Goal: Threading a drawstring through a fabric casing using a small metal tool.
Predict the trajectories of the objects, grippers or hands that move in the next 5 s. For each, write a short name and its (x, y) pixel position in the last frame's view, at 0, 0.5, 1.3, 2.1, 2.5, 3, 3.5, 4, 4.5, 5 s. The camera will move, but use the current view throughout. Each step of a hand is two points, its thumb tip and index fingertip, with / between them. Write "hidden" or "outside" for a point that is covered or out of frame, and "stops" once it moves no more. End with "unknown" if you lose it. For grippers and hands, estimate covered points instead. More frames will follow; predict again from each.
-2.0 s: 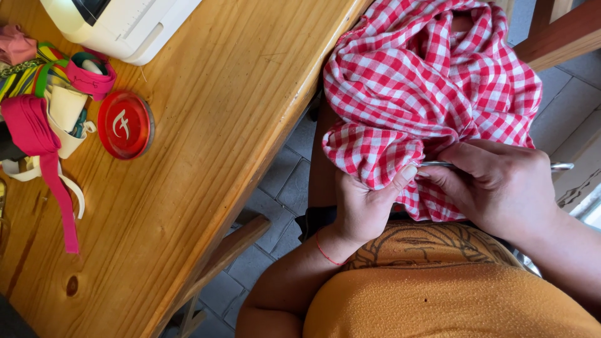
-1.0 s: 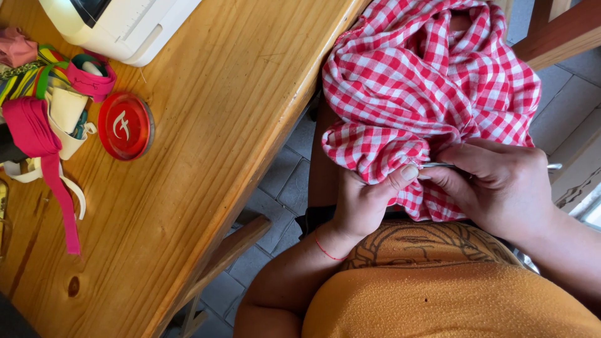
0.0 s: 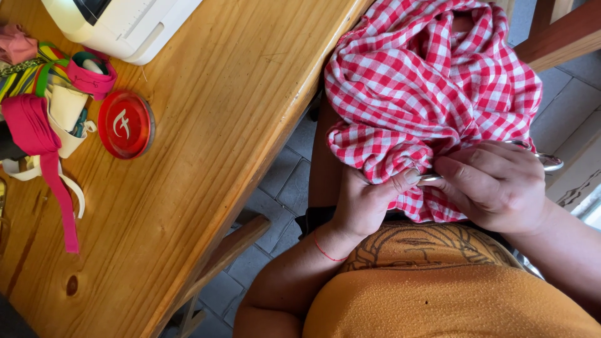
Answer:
metal scissors: (435, 179) (435, 184) (441, 164) stops

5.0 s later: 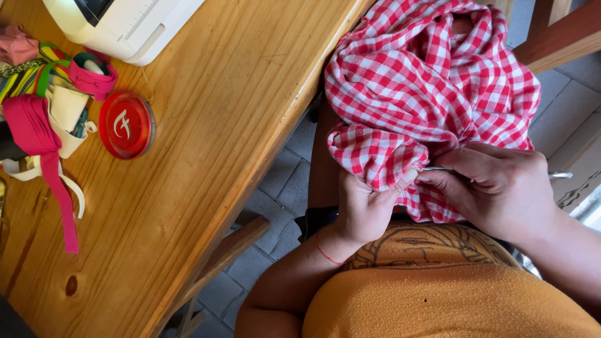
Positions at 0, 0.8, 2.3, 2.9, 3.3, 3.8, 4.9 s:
metal scissors: (439, 169) (438, 170) (437, 170) (449, 157) (440, 169) stops
right hand: (422, 182)/(434, 167) (421, 183)/(434, 167) (424, 187)/(433, 169) (473, 166)/(434, 151) (433, 182)/(429, 173) (427, 183)/(426, 170) (427, 184)/(426, 173)

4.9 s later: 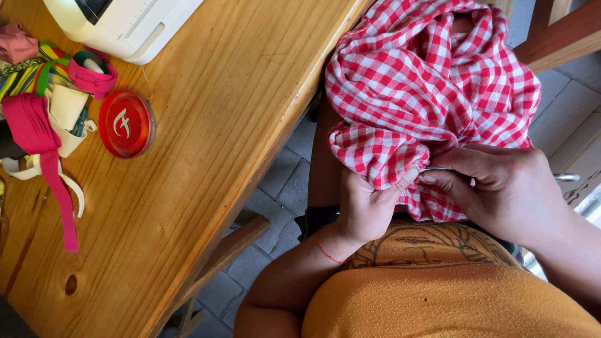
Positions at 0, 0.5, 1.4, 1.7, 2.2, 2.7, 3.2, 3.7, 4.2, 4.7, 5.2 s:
metal scissors: (440, 168) (439, 168) (432, 176) (431, 182) (443, 157) (471, 146) (482, 145) (477, 146) (456, 143) (442, 144) (441, 166)
left hand: (420, 168)/(412, 154) (414, 168)/(416, 153) (414, 170)/(411, 153) (415, 171)/(415, 155) (412, 166)/(408, 162) (423, 175)/(412, 169) (419, 179)/(420, 152) (422, 175)/(411, 143) (423, 176)/(416, 143) (422, 173)/(412, 140) (414, 170)/(408, 156)
right hand: (427, 183)/(426, 172) (426, 183)/(431, 168) (434, 182)/(442, 165) (437, 184)/(437, 172) (435, 175)/(437, 162) (436, 166)/(439, 156) (442, 159)/(444, 155) (443, 159)/(444, 153) (430, 154)/(420, 149) (434, 173)/(422, 135) (451, 174)/(436, 165)

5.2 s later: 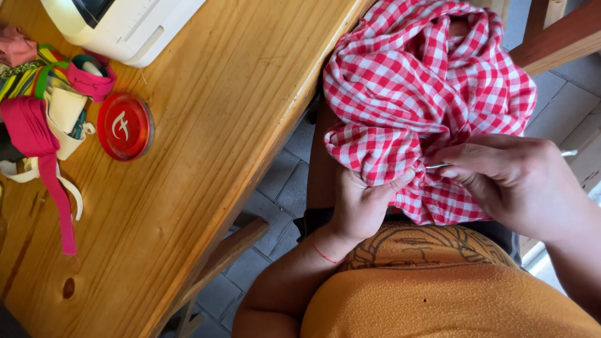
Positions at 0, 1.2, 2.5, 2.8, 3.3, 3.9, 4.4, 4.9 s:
left hand: (413, 170)/(407, 156) (413, 173)/(405, 162) (416, 177)/(410, 164) (420, 177)/(415, 166) (416, 173)/(408, 177) (416, 174)/(408, 172) (418, 174)/(415, 165) (416, 175)/(409, 167)
right hand: (449, 174)/(435, 165) (420, 181)/(432, 168) (423, 189)/(437, 178) (425, 191)/(427, 175) (466, 166)/(437, 157) (427, 187)/(427, 174) (427, 181)/(430, 170) (423, 182)/(427, 164)

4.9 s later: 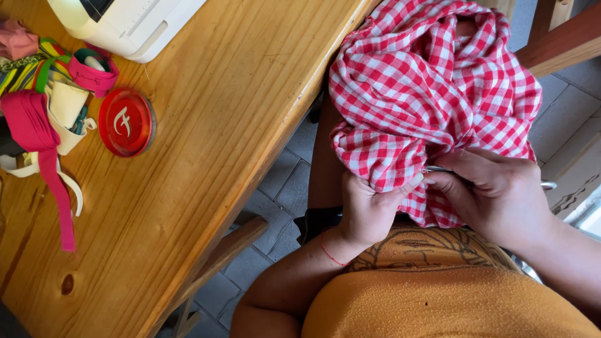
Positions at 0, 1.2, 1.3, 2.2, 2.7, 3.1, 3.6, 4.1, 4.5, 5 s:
left hand: (420, 177)/(413, 168) (420, 176)/(415, 165) (419, 176)/(412, 153) (419, 172)/(415, 153) (412, 173)/(409, 174) (418, 173)/(411, 169) (417, 173)/(412, 166) (419, 174)/(414, 157) (418, 175)/(414, 161) (419, 176)/(415, 172)
right hand: (427, 184)/(431, 166) (429, 185)/(435, 174) (436, 182)/(439, 169) (431, 185)/(442, 167) (425, 187)/(436, 172) (423, 188)/(437, 175) (423, 187)/(435, 173) (427, 188)/(435, 173) (426, 186)/(442, 174) (423, 188)/(446, 180)

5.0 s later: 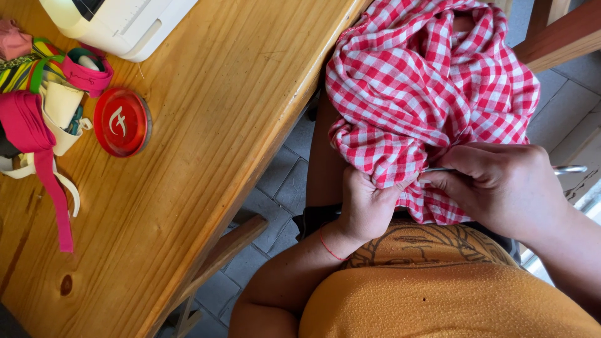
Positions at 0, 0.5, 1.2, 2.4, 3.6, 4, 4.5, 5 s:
metal scissors: (440, 169) (440, 169) (436, 175) (469, 152) (476, 158) (466, 158) (480, 151) (475, 152)
left hand: (417, 173)/(412, 169) (418, 172)/(413, 165) (418, 171)/(419, 152) (425, 178)/(425, 152) (369, 149)/(375, 157) (393, 161)/(386, 178) (386, 157)/(390, 149) (421, 176)/(409, 140)
right hand: (421, 185)/(443, 177) (425, 180)/(448, 173) (422, 194)/(423, 182) (437, 171)/(438, 157) (437, 179)/(440, 170) (429, 176)/(432, 162) (444, 160)/(448, 150) (442, 158)/(442, 148)

